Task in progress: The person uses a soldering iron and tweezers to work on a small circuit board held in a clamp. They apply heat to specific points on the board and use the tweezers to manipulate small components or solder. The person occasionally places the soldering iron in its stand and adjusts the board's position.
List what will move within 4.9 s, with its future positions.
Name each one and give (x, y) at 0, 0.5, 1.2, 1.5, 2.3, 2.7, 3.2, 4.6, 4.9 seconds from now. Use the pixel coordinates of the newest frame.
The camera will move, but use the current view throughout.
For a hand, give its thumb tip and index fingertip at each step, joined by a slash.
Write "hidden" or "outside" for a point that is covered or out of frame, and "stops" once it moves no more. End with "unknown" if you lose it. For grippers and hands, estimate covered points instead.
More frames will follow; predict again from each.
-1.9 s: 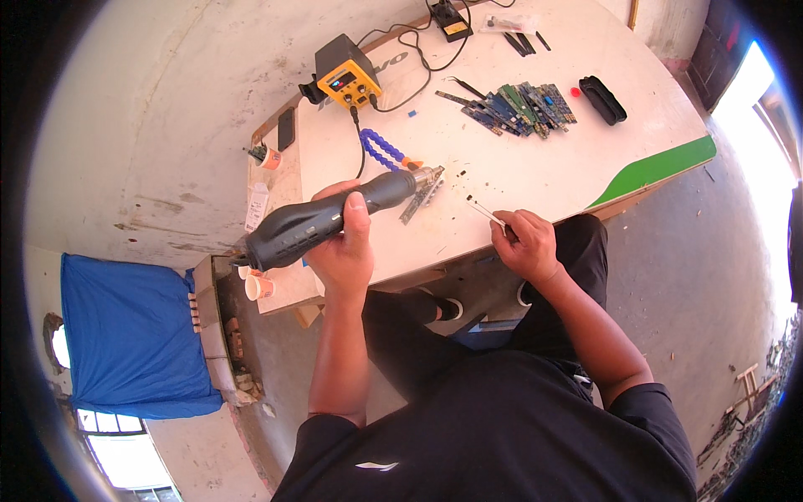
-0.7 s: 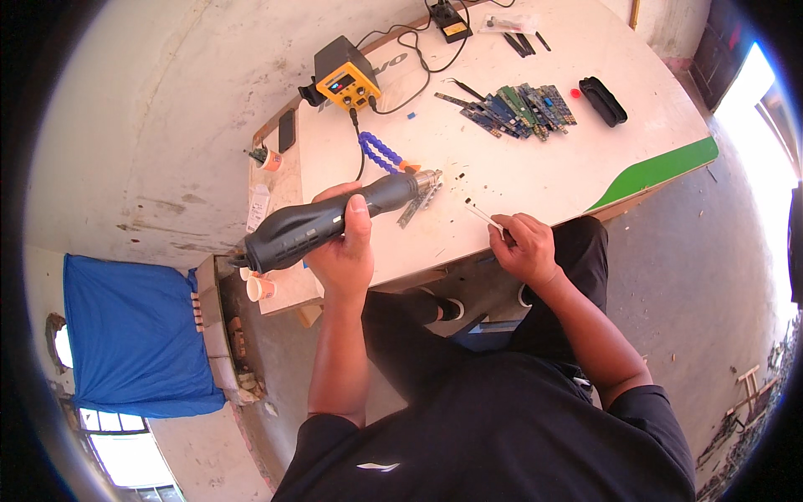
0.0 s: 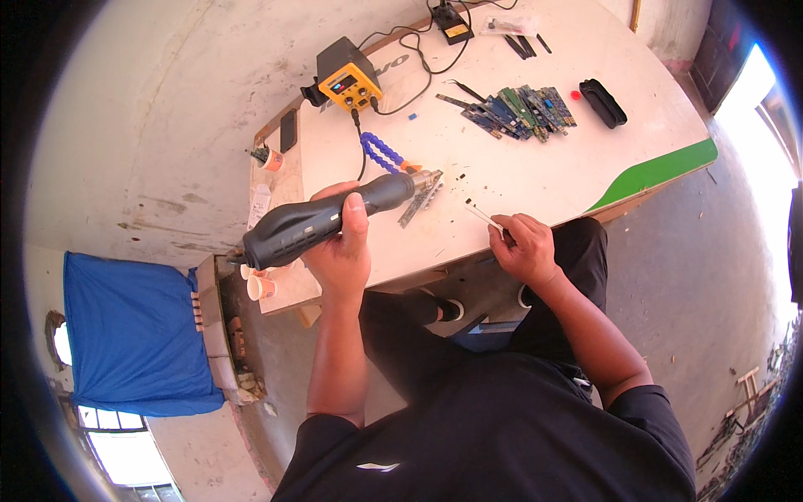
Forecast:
black hot air gun: (331, 217) (331, 217) (328, 219) (327, 219) (327, 220) (327, 226) (311, 251) (300, 265) (291, 275)
black-handled metal tweezers: (493, 223) (495, 219) (468, 193) (467, 192) (468, 190) (494, 199) (497, 204) (506, 212) (507, 212)
left hand: (355, 196)/(350, 189) (356, 196)/(351, 189) (353, 199)/(348, 190) (351, 200)/(348, 191) (352, 200)/(348, 191) (350, 207)/(347, 197) (328, 229)/(329, 216) (324, 241)/(324, 229) (304, 254)/(311, 242)
right hand: (495, 228)/(495, 223) (497, 224)/(499, 218) (468, 198)/(470, 190) (468, 196)/(469, 190) (469, 195)/(470, 191) (493, 203)/(497, 199) (500, 209)/(503, 203) (507, 216)/(508, 211) (508, 215)/(509, 211)

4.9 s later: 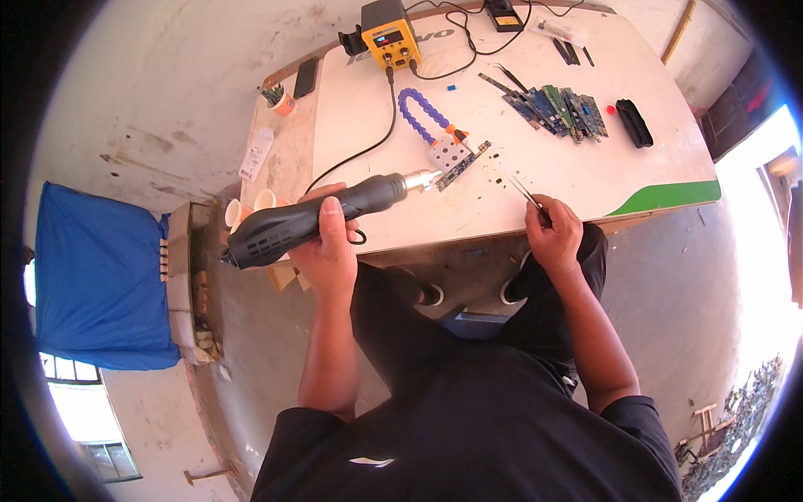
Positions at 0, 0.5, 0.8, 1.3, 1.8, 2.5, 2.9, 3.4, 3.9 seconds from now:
black hot air gun: (319, 216) (303, 209) (300, 192) (288, 104) (290, 46) (349, 39) (353, 48) stops
black-handled metal tweezers: (532, 201) (532, 200) (532, 202) (531, 202) (534, 208) (534, 207) (533, 207) (495, 207) (475, 196)
left hand: (328, 198)/(334, 187) (306, 191)/(317, 180) (300, 178)/(309, 166) (266, 108)/(294, 98) (302, 36)/(302, 38) (360, 53)/(354, 32) (355, 83)/(343, 55) (371, 108)/(370, 105) (453, 115)/(454, 135)
right hand: (532, 204)/(535, 200) (533, 205)/(536, 200) (533, 206)/(536, 201) (534, 207)/(535, 202) (534, 212)/(536, 206) (536, 212)/(538, 204) (534, 210)/(537, 204) (505, 214)/(502, 215) (483, 201)/(480, 207)

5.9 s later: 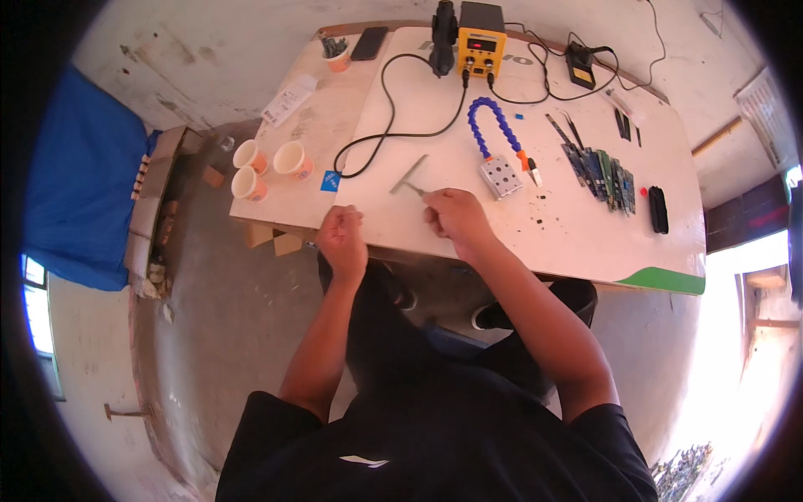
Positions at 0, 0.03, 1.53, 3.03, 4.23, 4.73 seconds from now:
black-handled metal tweezers: (419, 192) (420, 194) (626, 217) (552, 205) (566, 213) (575, 227)
narrow blue circuit board: hidden hidden (629, 191) (523, 198) stops
left hand: (351, 209)/(355, 222) (346, 210)/(351, 223) (372, 210)/(365, 228) (510, 156)/(510, 162) (487, 133)/(478, 151) (441, 47)/(421, 51)
right hand: (423, 198)/(423, 208) (426, 203)/(426, 214) (625, 217)/(619, 219) (557, 211)/(556, 217) (569, 220)/(566, 223) (573, 234)/(576, 234)

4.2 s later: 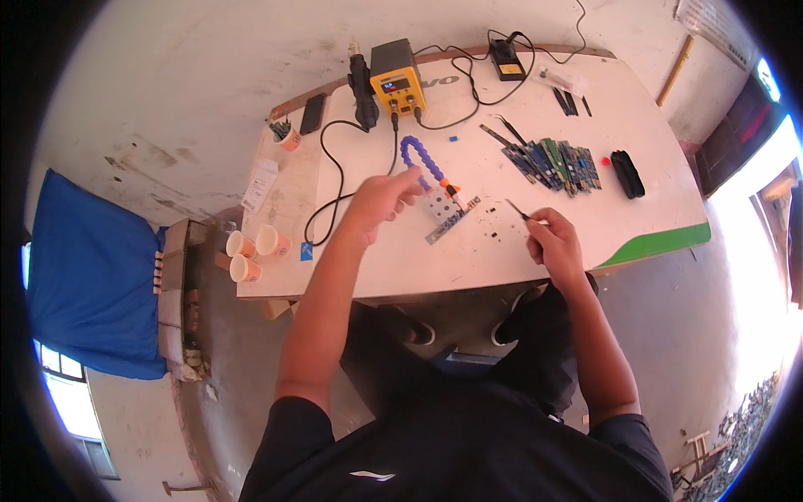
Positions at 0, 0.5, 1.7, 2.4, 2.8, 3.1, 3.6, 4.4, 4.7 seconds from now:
black hot air gun: (361, 89) (358, 83) (341, 296) (374, 318) (379, 322) (391, 337) (342, 301) (343, 296) (346, 286)
black-handled metal tweezers: (523, 216) (541, 225) (416, 329) (402, 345) (407, 347) (415, 351) (527, 254) (527, 235) (528, 236)
left hand: (418, 170)/(418, 188) (373, 96)/(360, 105) (346, 357)/(328, 323) (349, 404)/(349, 386) (388, 360)/(354, 328) (383, 371)/(344, 326) (345, 296)/(322, 265) (349, 286)/(329, 259) (353, 276)/(332, 248)
right hand: (528, 222)/(528, 226) (541, 233)/(544, 232) (386, 338)/(392, 337) (364, 355)/(369, 356) (369, 355)/(374, 362) (388, 357)/(391, 358) (531, 265)/(531, 267) (527, 239)/(532, 236) (526, 241)/(531, 237)

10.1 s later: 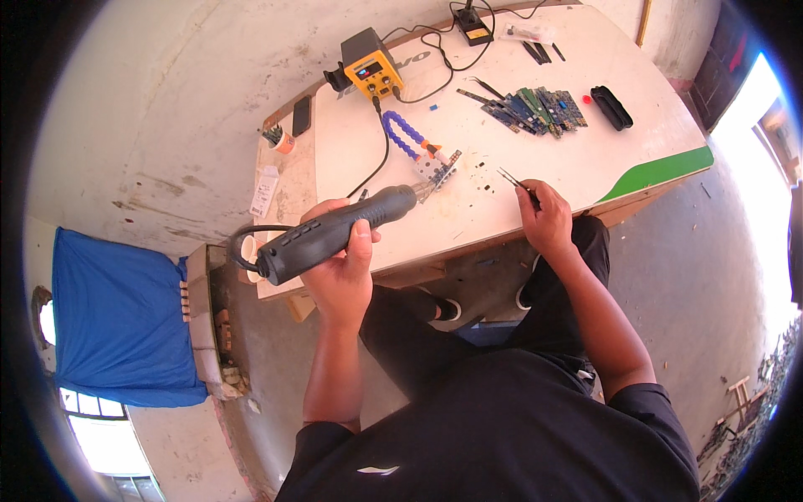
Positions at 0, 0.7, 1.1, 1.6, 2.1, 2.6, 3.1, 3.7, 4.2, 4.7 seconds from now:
black-handled metal tweezers: (521, 187) (520, 187) (521, 186) (520, 186) (521, 187) (508, 189) (459, 199) stops
right hand: (519, 191)/(523, 187) (519, 191)/(523, 186) (519, 190)/(523, 186) (519, 190)/(523, 186) (519, 191)/(523, 187) (506, 194)/(510, 190) (457, 204)/(462, 200) stops

